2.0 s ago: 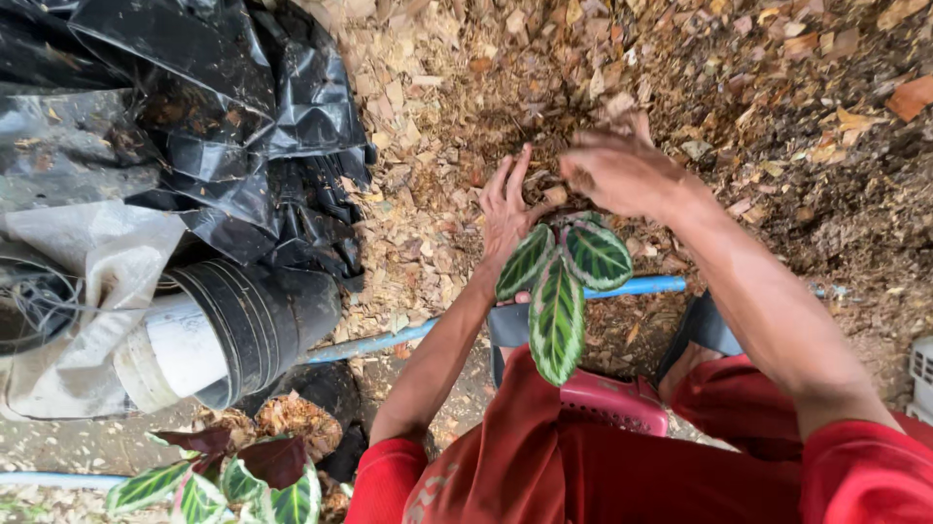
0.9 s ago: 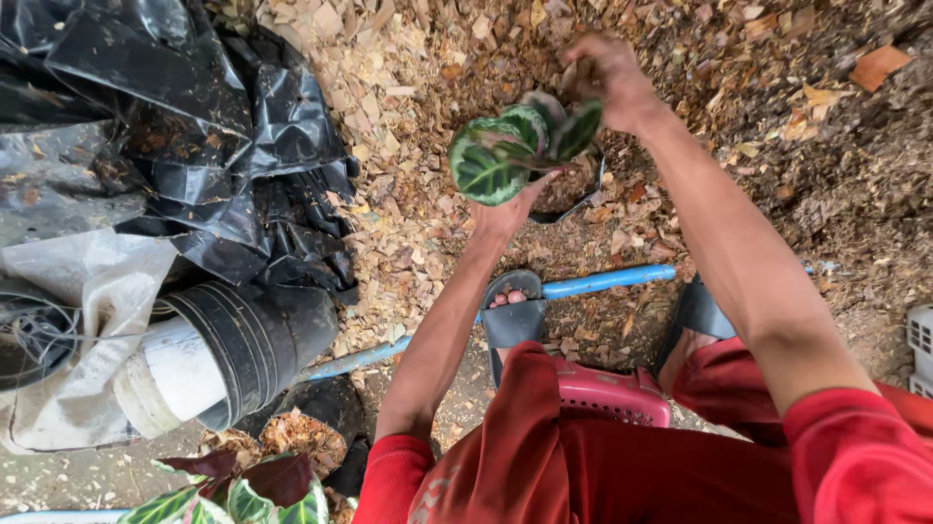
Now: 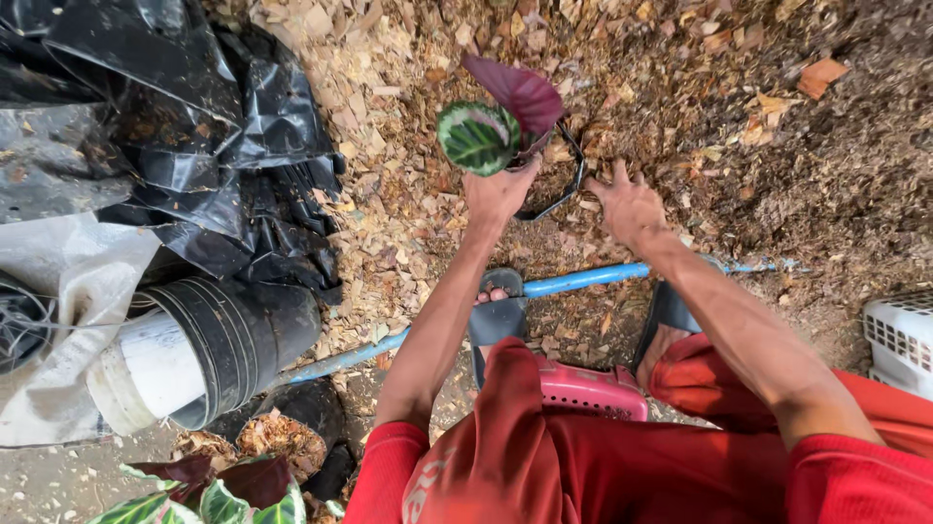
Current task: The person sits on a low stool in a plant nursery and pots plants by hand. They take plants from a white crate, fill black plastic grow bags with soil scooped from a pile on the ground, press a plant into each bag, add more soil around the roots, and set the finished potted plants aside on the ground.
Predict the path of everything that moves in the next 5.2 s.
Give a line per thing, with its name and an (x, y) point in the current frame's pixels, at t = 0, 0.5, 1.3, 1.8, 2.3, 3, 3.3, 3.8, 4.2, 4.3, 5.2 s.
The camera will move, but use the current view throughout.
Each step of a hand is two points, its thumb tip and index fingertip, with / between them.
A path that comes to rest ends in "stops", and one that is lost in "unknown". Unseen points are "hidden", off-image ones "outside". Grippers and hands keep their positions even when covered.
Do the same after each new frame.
calathea plant with green and purple leaves: (503, 119) (498, 95) (492, 100) (477, 139) (505, 147) (496, 167) (513, 176) (537, 235) (539, 262) (539, 267) (524, 219)
left hand: (540, 157)/(517, 146) (534, 136)/(522, 149) (530, 145)/(516, 142) (532, 162)/(526, 152) (540, 200)/(530, 165) (512, 204)/(511, 195) (523, 189)/(514, 150) (529, 178)/(501, 123) (529, 195)/(504, 145) (528, 199)/(496, 149) (500, 184)/(503, 157)
right hand: (612, 206)/(591, 169) (570, 175)/(606, 120) (503, 269)/(525, 199) (553, 198)/(557, 187) (588, 131)/(581, 131) (646, 67)/(627, 43) (602, 94)/(613, 9) (604, 176)/(598, 124) (561, 189)/(555, 112) (555, 196)/(531, 130) (550, 157)/(541, 147)

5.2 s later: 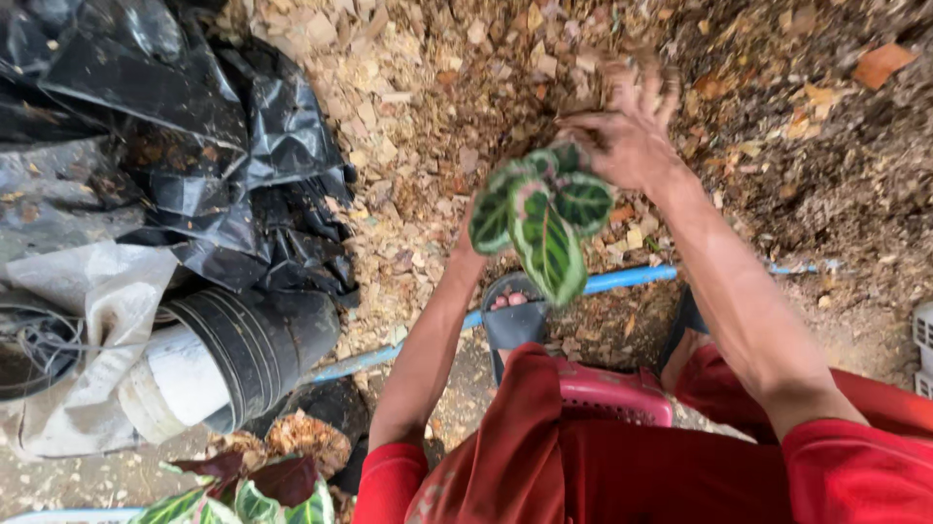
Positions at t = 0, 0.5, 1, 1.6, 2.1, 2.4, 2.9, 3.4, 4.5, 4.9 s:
calathea plant with green and purple leaves: (542, 215) (530, 167) (542, 158) (556, 168) (559, 163) (529, 107) (529, 129) (552, 160) (552, 219) (552, 251)
black plastic grow bag: hidden hidden (541, 190) hidden hidden hidden hidden hidden hidden (536, 169)
left hand: (517, 180)/(520, 149) (529, 169)/(533, 156) (474, 134)/(484, 131) (534, 218)/(492, 186) (573, 193)/(512, 114) (565, 155)/(534, 118) (562, 174)/(535, 131) (552, 168)/(504, 112) (545, 198)/(501, 110) (539, 197)/(535, 162)
right hand: (569, 148)/(560, 138) (555, 253)/(575, 236) (572, 216)/(586, 194) (606, 178)/(593, 147) (616, 199)/(626, 145) (584, 192)/(632, 137) (552, 248)/(564, 202) (578, 213)/(586, 197) (609, 162)/(630, 112) (581, 164)/(563, 142)

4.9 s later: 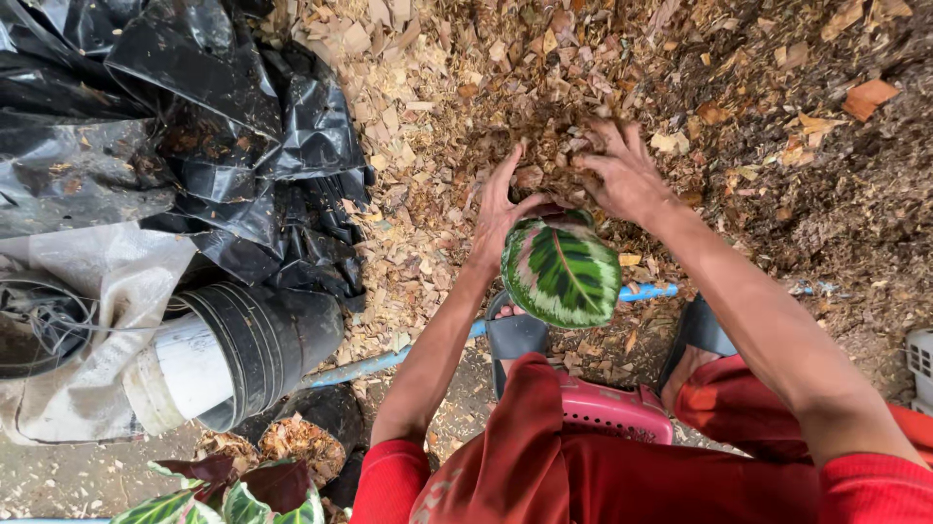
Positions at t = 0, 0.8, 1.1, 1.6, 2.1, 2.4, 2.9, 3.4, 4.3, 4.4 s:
calathea plant with green and purple leaves: (558, 265) (539, 164) (543, 176) (551, 201) (573, 351) (561, 347) (524, 329) (549, 331) (543, 219) (533, 233)
black plastic grow bag: (545, 186) hidden hidden (548, 199) (550, 209) (533, 211) (534, 207) (531, 198) (547, 199) (547, 189)
left hand: (547, 214)/(545, 180) (538, 208)/(536, 195) (543, 215)/(544, 201) (535, 185)/(542, 161) (537, 235)/(557, 215) (510, 230)/(520, 215) (531, 227)/(571, 215) (544, 217)/(563, 202) (540, 225)/(519, 194) (539, 217)/(521, 192)
right hand: (587, 185)/(571, 163) (601, 201)/(590, 218) (567, 242)/(576, 230) (581, 198)/(585, 169) (572, 242)/(578, 195) (549, 238)/(551, 190) (573, 247)/(582, 203) (564, 221)/(578, 183) (595, 209)/(596, 194) (590, 217)/(600, 192)

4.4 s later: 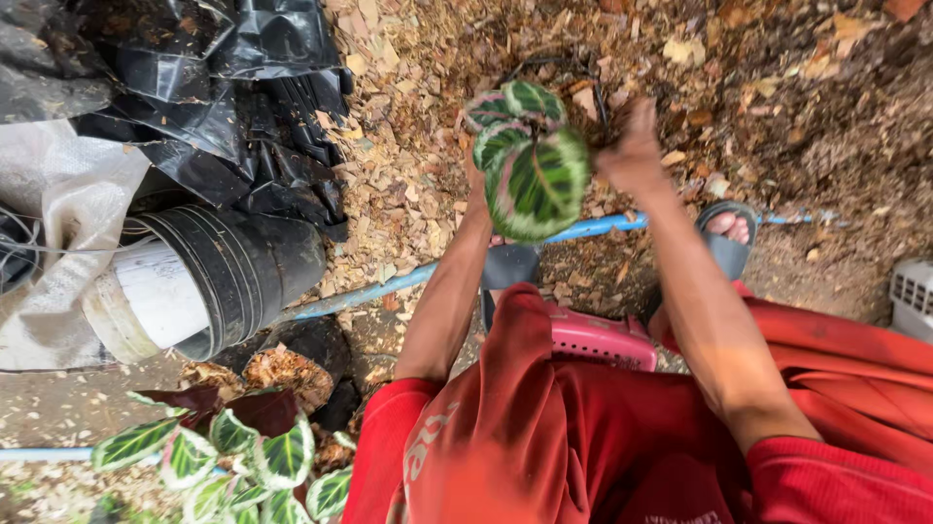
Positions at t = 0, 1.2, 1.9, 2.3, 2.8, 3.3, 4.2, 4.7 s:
calathea plant with green and purple leaves: (528, 157) (517, 95) (554, 84) (537, 88) (542, 110) (545, 105) (545, 208) (548, 206)
black plastic grow bag: (545, 105) (535, 119) (527, 112) (537, 116) (543, 124) (537, 94) stops
left hand: (535, 138)/(516, 110) (502, 163)/(503, 169) (517, 151)/(531, 170) (504, 148)/(488, 162) (467, 131)/(462, 121) (542, 148)/(514, 73) (528, 142)/(536, 104) (534, 136)/(524, 77)
right hand: (589, 138)/(602, 111) (551, 199)/(544, 162) (577, 182)/(579, 185) (590, 152)/(572, 130) (586, 107)/(591, 102) (574, 28)/outside (565, 128)/(544, 48) (525, 101)/(518, 81)

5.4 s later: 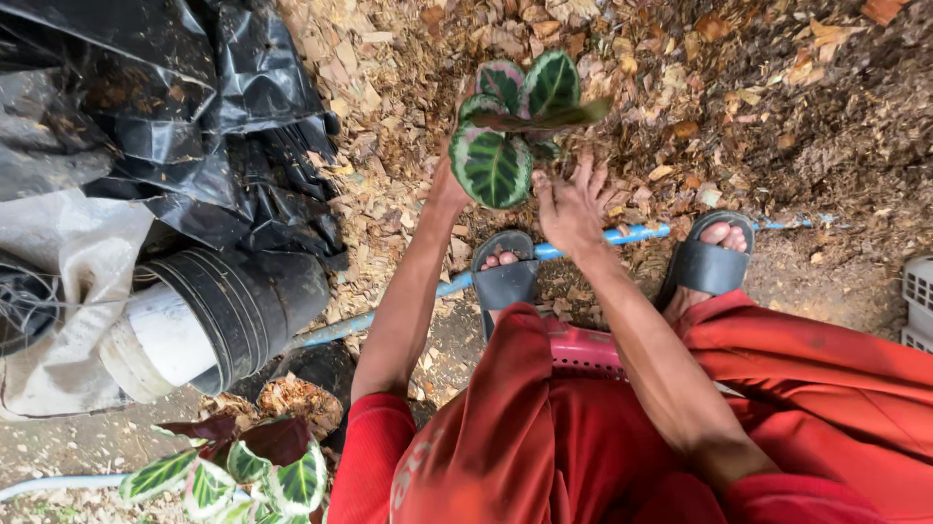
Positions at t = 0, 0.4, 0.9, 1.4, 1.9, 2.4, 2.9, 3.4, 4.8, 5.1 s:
calathea plant with green and purple leaves: (518, 125) (533, 121) (512, 112) (507, 92) (500, 113) (532, 127) (520, 136) (550, 198) (530, 146) (525, 151)
black plastic grow bag: (518, 123) (518, 123) (518, 123) (518, 123) (518, 123) (518, 123) (518, 123) (518, 123) (526, 152) (524, 160)
left hand: (512, 159)/(501, 119) (532, 175)/(510, 130) (521, 126)/(503, 103) (522, 121)/(510, 117) (520, 132)/(505, 120) (528, 160)/(515, 117) (519, 169)/(498, 99) (528, 168)/(527, 139) (492, 141)/(471, 106) (506, 168)/(489, 143)
right hand: (555, 180)/(552, 171) (614, 129)/(620, 129) (581, 173)/(595, 131) (550, 204)/(567, 159) (528, 217)/(528, 193) (573, 128)/(562, 119) (588, 176)/(590, 135) (560, 122)/(541, 83) (551, 141)/(598, 95) (560, 168)/(578, 109)

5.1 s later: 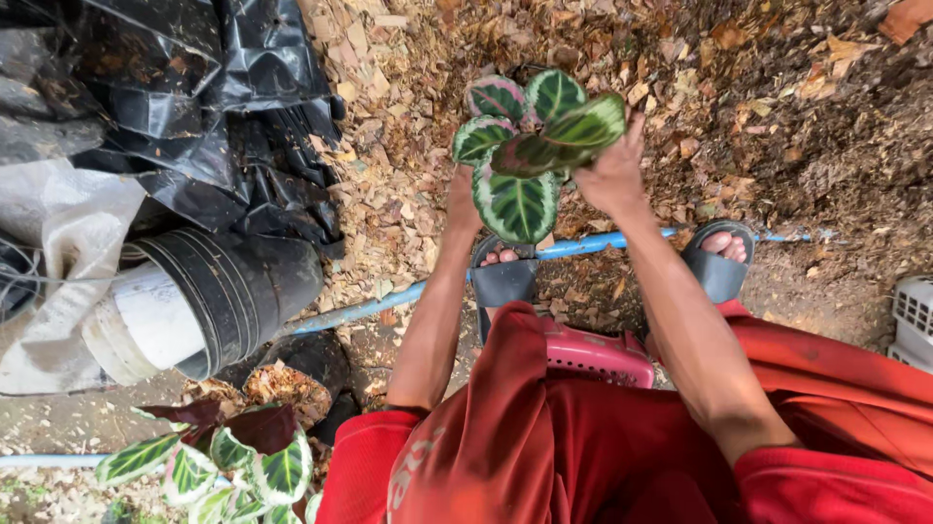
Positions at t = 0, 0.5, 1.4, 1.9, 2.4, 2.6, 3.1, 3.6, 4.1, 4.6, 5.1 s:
calathea plant with green and purple leaves: (531, 148) (536, 150) (566, 301) (556, 288) (547, 271) (525, 184) (540, 170) (540, 216) (546, 188) (533, 173) (543, 158)
black plastic grow bag: (531, 157) (530, 150) (527, 147) (542, 134) (534, 127) (529, 115) (516, 116) (516, 116) (516, 116) (531, 131) (531, 114)
left hand: (511, 164)/(494, 138) (495, 145)/(469, 118) (543, 178)/(573, 161) (498, 164)/(514, 148) (512, 135)/(521, 118) (520, 131)/(495, 70) (525, 158)/(491, 91) (516, 172)/(516, 147) (517, 173)/(519, 132) (474, 137)/(463, 85) (498, 136)/(471, 88)
right hand: (566, 168)/(587, 109) (573, 105)/(583, 67) (575, 176)/(584, 141) (576, 176)/(595, 126) (554, 138)/(560, 104) (569, 89)/(568, 50) (586, 152)/(591, 121) (550, 132)/(563, 53) (543, 103)/(602, 19) (550, 151)/(627, 88) (570, 118)/(590, 64)

